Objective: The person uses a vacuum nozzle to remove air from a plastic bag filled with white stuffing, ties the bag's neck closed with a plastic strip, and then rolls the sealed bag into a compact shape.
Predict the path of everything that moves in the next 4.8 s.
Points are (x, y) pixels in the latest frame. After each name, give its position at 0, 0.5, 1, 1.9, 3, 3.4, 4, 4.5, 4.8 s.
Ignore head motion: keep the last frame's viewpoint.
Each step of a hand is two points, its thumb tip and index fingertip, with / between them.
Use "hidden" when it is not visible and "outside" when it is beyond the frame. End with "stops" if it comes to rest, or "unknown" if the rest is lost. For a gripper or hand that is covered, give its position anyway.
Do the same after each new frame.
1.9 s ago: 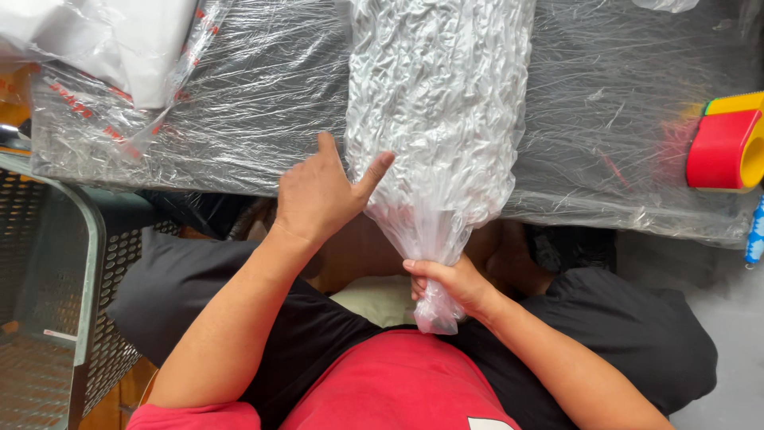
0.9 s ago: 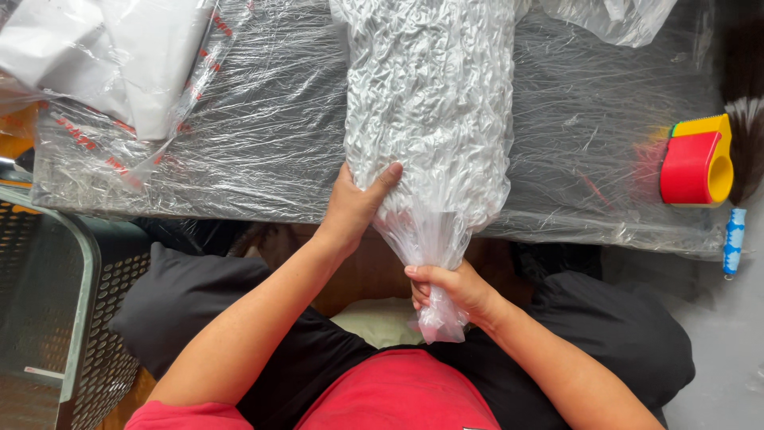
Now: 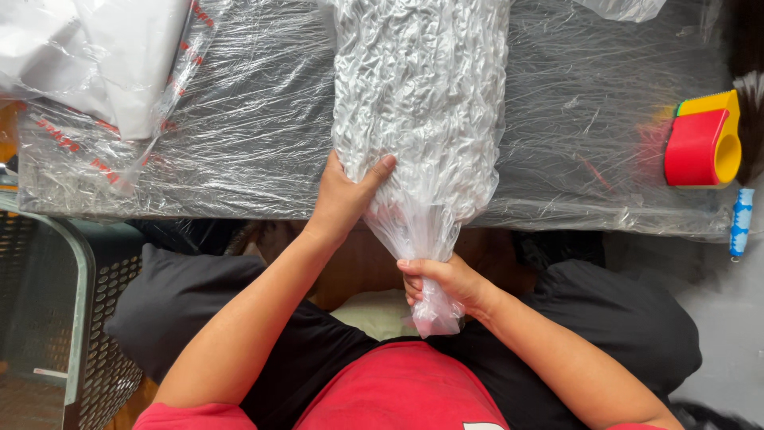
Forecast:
clear plastic bag of white stuffing: (418, 117) (422, 122) (420, 137) (426, 115) (415, 107) (416, 101) (413, 93) (419, 87) (422, 86)
left hand: (398, 154)/(364, 148) (481, 163)/(462, 79) (478, 149)/(457, 71) (419, 113)/(398, 100) (424, 262)/(397, 242) (415, 273)/(416, 269) (415, 268)/(406, 247) (407, 285)/(403, 247) (416, 278)/(424, 279)
right hand: (398, 265)/(415, 283) (390, 270)/(410, 287) (396, 280)/(409, 296) (397, 255)/(414, 269) (383, 245)/(392, 267) (388, 248)/(390, 243) (389, 253)/(384, 247) (398, 240)/(396, 247) (395, 236)/(387, 246)

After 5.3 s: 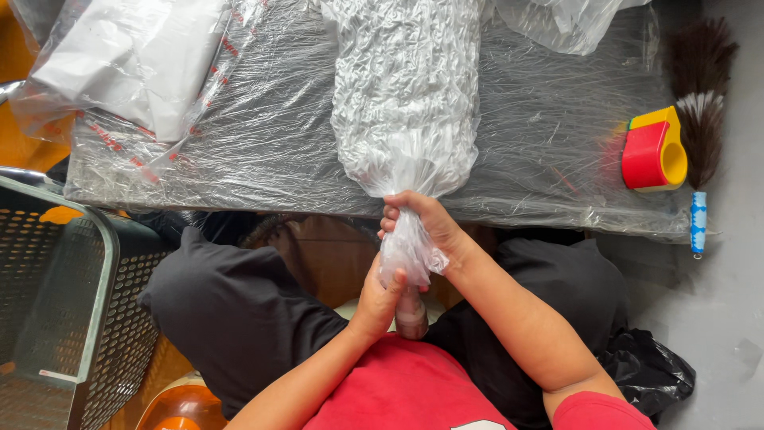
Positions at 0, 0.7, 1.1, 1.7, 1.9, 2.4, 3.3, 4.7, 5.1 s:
clear plastic bag of white stuffing: (406, 93) (403, 80) (399, 80) (405, 79) (428, 68) (407, 95) (419, 109) (419, 121) (412, 125)
gray vacuum nozzle with hose: (408, 296) (392, 261) (387, 260) (390, 264) (390, 272) (316, 201) (330, 274) (408, 219) (423, 234)
left hand: (414, 268)/(412, 248) (416, 259)/(398, 257) (410, 267)/(390, 262) (411, 289)/(392, 281) (412, 314)/(392, 305) (355, 198)/(346, 193) (361, 272)/(366, 280) (414, 231)/(415, 227) (403, 255)/(408, 242)
right hand: (389, 193)/(395, 210) (379, 156)/(381, 173) (377, 151)/(379, 171) (386, 147)/(388, 165) (418, 121)/(432, 139) (379, 210)/(398, 221) (416, 220)/(439, 225) (400, 232)/(437, 237) (417, 232)/(424, 246)

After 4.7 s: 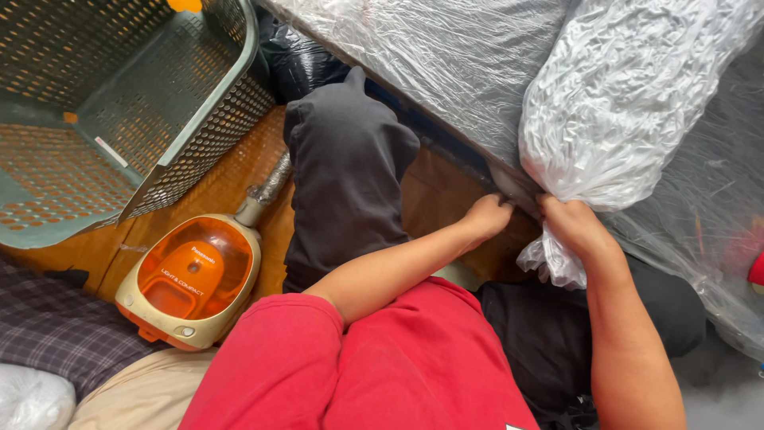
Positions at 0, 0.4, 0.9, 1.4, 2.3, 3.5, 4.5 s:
clear plastic bag of white stuffing: (627, 93) (620, 93) (596, 112) (623, 90) (554, 160) (630, 83) (658, 20)
gray vacuum nozzle with hose: (511, 188) (530, 209) stops
left hand: (513, 201)/(509, 200) (518, 215)/(518, 208) (209, 308)/(183, 317) (199, 327)/(173, 337) (189, 335)/(177, 338) (319, 141)/(301, 157) outside
right hand: (529, 193)/(546, 218) (544, 202)/(539, 219) (547, 207)/(542, 221) (545, 193)/(535, 187) (545, 203)/(544, 214) (534, 196)/(533, 218) (530, 205)/(523, 216)

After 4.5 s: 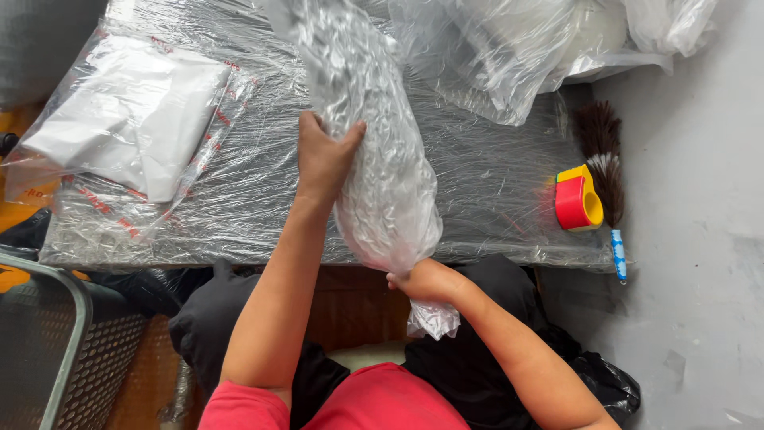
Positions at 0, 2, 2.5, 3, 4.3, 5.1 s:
clear plastic bag of white stuffing: (370, 137) (397, 165) (426, 153) (422, 172) (425, 182) (427, 184)
left hand: (365, 124)/(328, 122) (402, 73)/(409, 73) (477, 218)/(463, 168) (480, 211)/(463, 163) (429, 264)/(426, 270) (438, 278)/(437, 276)
right hand: (388, 280)/(394, 287) (367, 256)/(366, 270) (404, 271)/(408, 273) (428, 271)/(434, 277) (431, 286)/(439, 273) (433, 297)/(443, 275)

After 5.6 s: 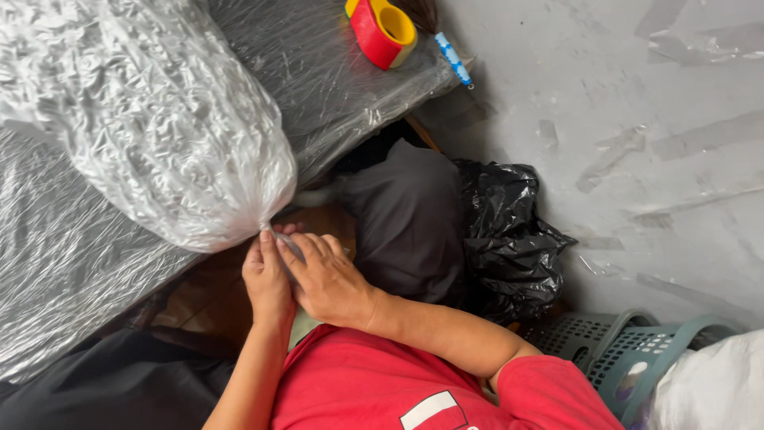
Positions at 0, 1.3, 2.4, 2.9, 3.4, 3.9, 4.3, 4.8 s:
clear plastic bag of white stuffing: (149, 119) (165, 100) (163, 100) (157, 101) (155, 102) (157, 105) stops
right hand: (294, 283)/(277, 242) (561, 112)/(566, 111) outside unknown

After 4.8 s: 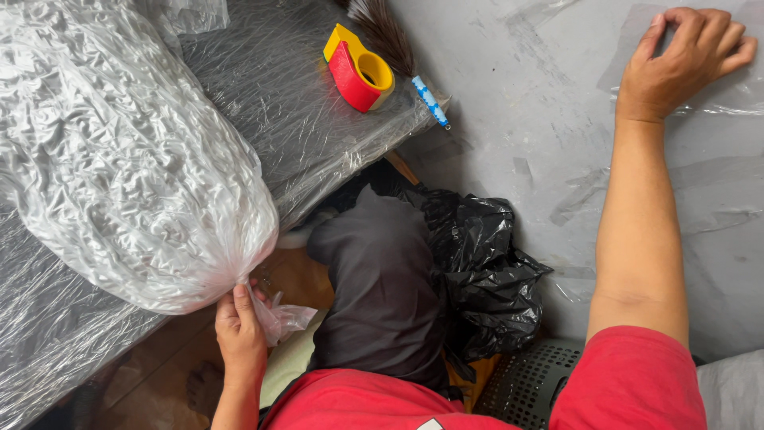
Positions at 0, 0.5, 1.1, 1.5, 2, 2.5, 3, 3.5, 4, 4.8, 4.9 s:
clear plastic bag of white stuffing: (125, 161) (125, 159) (124, 162) (127, 163) (127, 164) (129, 180) (146, 188) (165, 205) (176, 206) (176, 205) (182, 202)
clear plastic tape strip: (621, 50) (621, 50) (621, 50) (624, 45) (625, 46) (631, 76) (516, 104) (397, 225) (280, 285) (262, 282) (259, 283)
left hand: (237, 288)/(256, 285) (239, 287)/(258, 285) (241, 287)/(259, 285) (242, 288)/(261, 288) (242, 286)/(262, 286) (245, 283)/(266, 286) (246, 285)/(265, 286) (250, 282)/(269, 288) (243, 297)/(254, 273) (245, 290)/(273, 282) (246, 287)/(273, 280)
right hand: (667, 12)/(666, 26) (659, 25)/(663, 28) (656, 18)/(671, 13) (657, 22)/(666, 29) (657, 35)/(655, 15) (644, 75)/(633, 69) (529, 102)/(531, 98) (389, 212)/(390, 210) (260, 286)/(233, 269) (251, 298)/(204, 266) (250, 300)/(202, 263)

